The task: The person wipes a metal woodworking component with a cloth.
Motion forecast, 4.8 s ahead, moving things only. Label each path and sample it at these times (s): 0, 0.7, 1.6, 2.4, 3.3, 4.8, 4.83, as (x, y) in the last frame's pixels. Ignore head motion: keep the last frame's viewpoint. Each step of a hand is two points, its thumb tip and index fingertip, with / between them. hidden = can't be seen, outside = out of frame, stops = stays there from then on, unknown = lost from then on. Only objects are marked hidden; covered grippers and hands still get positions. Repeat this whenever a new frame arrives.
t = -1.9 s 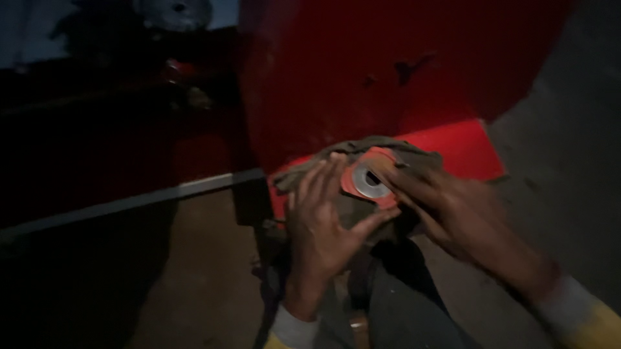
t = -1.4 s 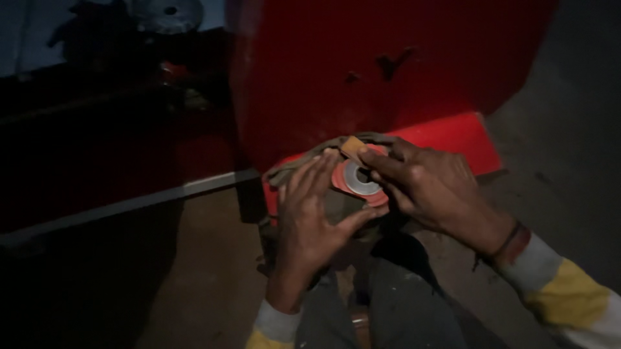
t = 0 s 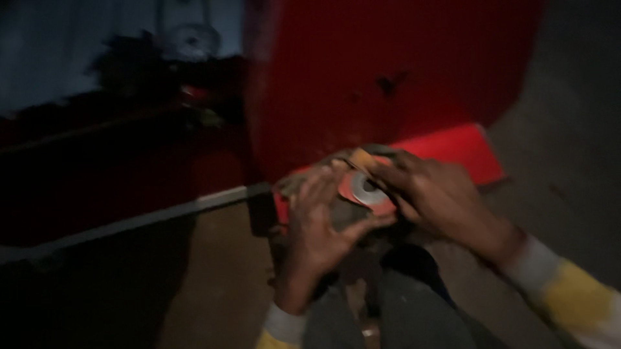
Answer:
brown rectangular abrasive strip: (368, 164) (377, 177) (378, 174) (367, 166) (372, 162) (372, 187) (373, 185)
left hand: (380, 224)/(342, 166) (383, 220)/(340, 162) (380, 216)/(332, 150) (381, 218)/(332, 153) (385, 215)/(336, 150) stops
right hand: (393, 190)/(374, 161) (400, 211)/(375, 175) (398, 209)/(379, 175) (391, 199)/(369, 161) (401, 190)/(380, 161) (389, 227)/(362, 178) (386, 219)/(368, 176)

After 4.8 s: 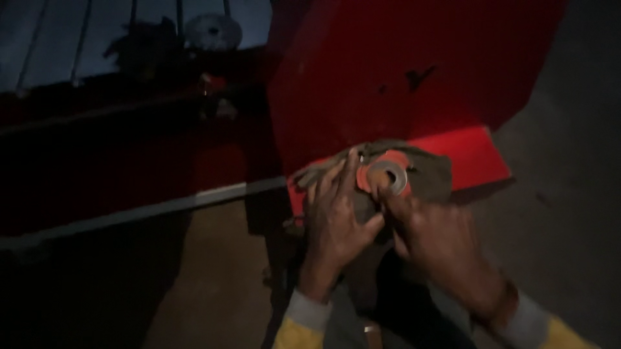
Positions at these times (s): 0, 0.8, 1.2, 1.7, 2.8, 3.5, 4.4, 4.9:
brown rectangular abrasive strip: (380, 184) (422, 162) (390, 182) (376, 163) (375, 173) (369, 157) (372, 170) (368, 154)
left hand: (383, 216)/(350, 149) (413, 219)/(351, 167) (387, 209)/(362, 164) (384, 207)/(363, 166) (383, 225)/(372, 178) (389, 217)/(366, 159) (397, 237)/(370, 178) (385, 211)/(361, 163)
right hand: (391, 218)/(377, 175) (436, 174)/(418, 162) (408, 226)/(388, 181) (403, 205)/(383, 162) (392, 217)/(373, 170) (377, 207)/(374, 170) (382, 223)/(367, 167) (382, 199)/(372, 163)

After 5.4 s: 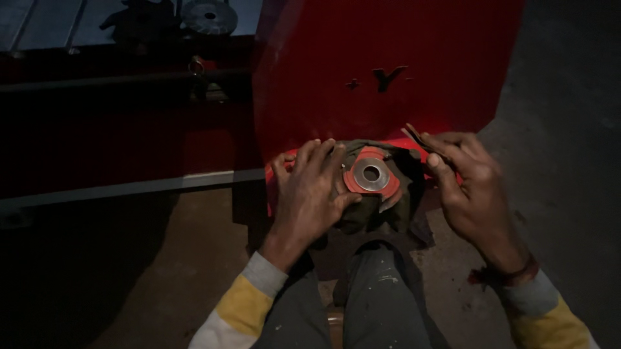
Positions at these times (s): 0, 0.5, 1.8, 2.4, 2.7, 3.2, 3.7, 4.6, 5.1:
brown rectangular abrasive strip: (422, 142) (363, 169) (428, 179) (435, 177) (440, 186) (437, 188) (420, 173) (385, 182) (375, 165)
left hand: (358, 203)/(339, 148) (375, 226)/(368, 178) (372, 215)/(351, 173) (375, 215)/(349, 174) (376, 214)/(349, 173) (377, 215)/(348, 173) (379, 216)/(348, 170) (381, 215)/(351, 172) (380, 211)/(353, 169)
right hand: (431, 155)/(421, 138) (371, 216)/(359, 178) (459, 180)/(454, 183) (441, 176)/(448, 156) (446, 182)/(452, 153) (448, 182)/(445, 168) (431, 183)/(424, 171) (399, 202)/(384, 172) (395, 196)/(387, 168)

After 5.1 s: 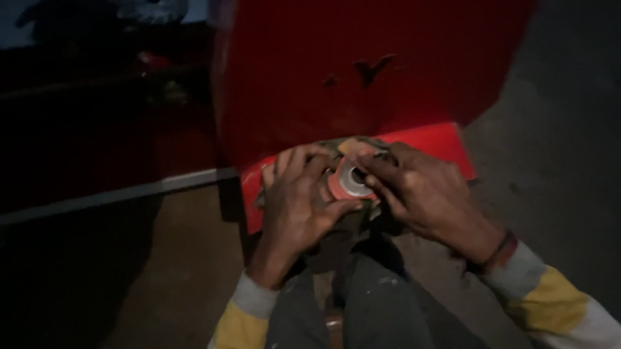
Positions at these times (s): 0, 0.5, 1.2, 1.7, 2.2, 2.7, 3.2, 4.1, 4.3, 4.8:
brown rectangular abrasive strip: (357, 154) (372, 170) (374, 161) (364, 155) (342, 156) (351, 162) (340, 153) (354, 165) (331, 156) (355, 165)
left hand: (365, 207)/(333, 160) (365, 206)/(331, 161) (368, 203)/(335, 160) (366, 204)/(333, 155) (360, 206)/(319, 151) (366, 202)/(317, 153) (360, 202)/(315, 153) (366, 203)/(317, 155) (362, 201)/(313, 155) (360, 200)/(311, 157)
right hand: (382, 188)/(371, 157) (377, 203)/(362, 161) (384, 197)/(359, 158) (381, 185)/(362, 150) (373, 191)/(347, 156) (378, 187)/(351, 156) (376, 190)/(353, 154) (377, 195)/(353, 157) (359, 187)/(339, 151) (370, 195)/(346, 153)

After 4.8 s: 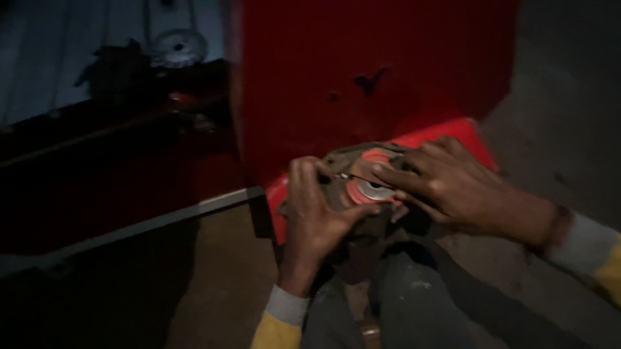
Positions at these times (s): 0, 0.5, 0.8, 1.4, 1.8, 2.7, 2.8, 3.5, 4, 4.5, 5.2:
brown rectangular abrasive strip: (371, 173) (346, 161) (346, 160) (389, 166) (380, 170) (371, 160) (386, 181) (390, 177) (371, 149) (392, 170) (420, 149)
right hand: (389, 201)/(360, 162) (374, 189)/(350, 157) (379, 194)/(350, 156) (413, 189)/(376, 158) (403, 197)/(372, 165) (396, 190)/(377, 158) (403, 210)/(379, 173) (410, 203)/(380, 166) (402, 180)/(380, 154) (412, 194)/(386, 160) (456, 142)/(441, 156)

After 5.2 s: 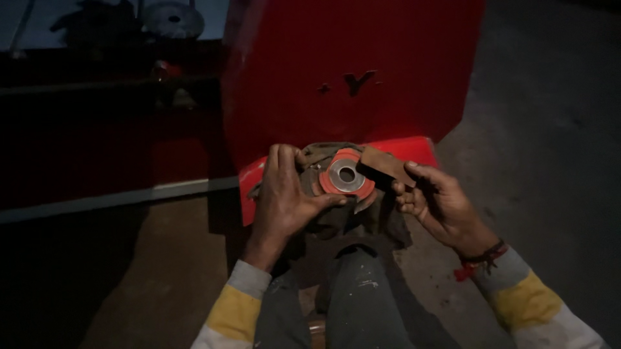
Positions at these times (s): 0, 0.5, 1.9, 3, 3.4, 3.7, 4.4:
brown rectangular abrasive strip: (388, 167) (360, 170) (356, 174) (333, 170) (333, 174) (334, 167) (340, 175)
left hand: (346, 201)/(303, 159) (348, 208)/(303, 160) (351, 205)/(310, 164) (338, 197)/(306, 161) stops
right hand: (418, 165)/(405, 175) (380, 186)/(365, 166) (374, 198)/(353, 169) (344, 202)/(339, 164) (342, 206)/(335, 175) (345, 194)/(338, 165) (336, 196)/(338, 160)

